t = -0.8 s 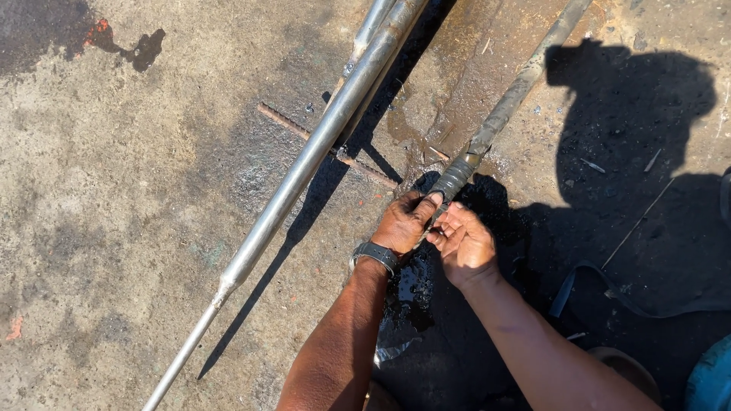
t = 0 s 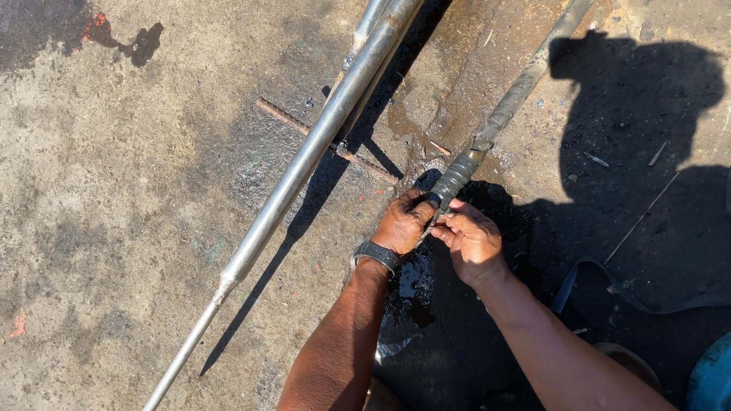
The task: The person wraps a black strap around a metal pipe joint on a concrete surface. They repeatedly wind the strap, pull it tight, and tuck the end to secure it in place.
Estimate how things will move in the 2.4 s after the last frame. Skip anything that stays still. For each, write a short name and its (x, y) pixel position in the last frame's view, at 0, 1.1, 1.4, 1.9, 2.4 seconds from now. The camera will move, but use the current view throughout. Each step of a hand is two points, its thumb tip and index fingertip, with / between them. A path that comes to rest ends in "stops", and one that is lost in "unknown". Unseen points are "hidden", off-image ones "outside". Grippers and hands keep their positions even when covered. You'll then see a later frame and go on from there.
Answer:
black rubber strap: (435, 215) (430, 189) (431, 198) (454, 219) (472, 239)
grey pipe with wrapped joint: (477, 146) (459, 143) (461, 146) (463, 152) (468, 153)
left hand: (435, 202)/(436, 202) (450, 231)/(445, 209) (436, 221)/(421, 209) (439, 204)/(424, 207) (448, 207)/(426, 207)
right hand: (446, 216)/(448, 204) (438, 179)/(436, 196) (422, 204)/(434, 207) (468, 229)/(468, 244) (503, 265)/(518, 287)

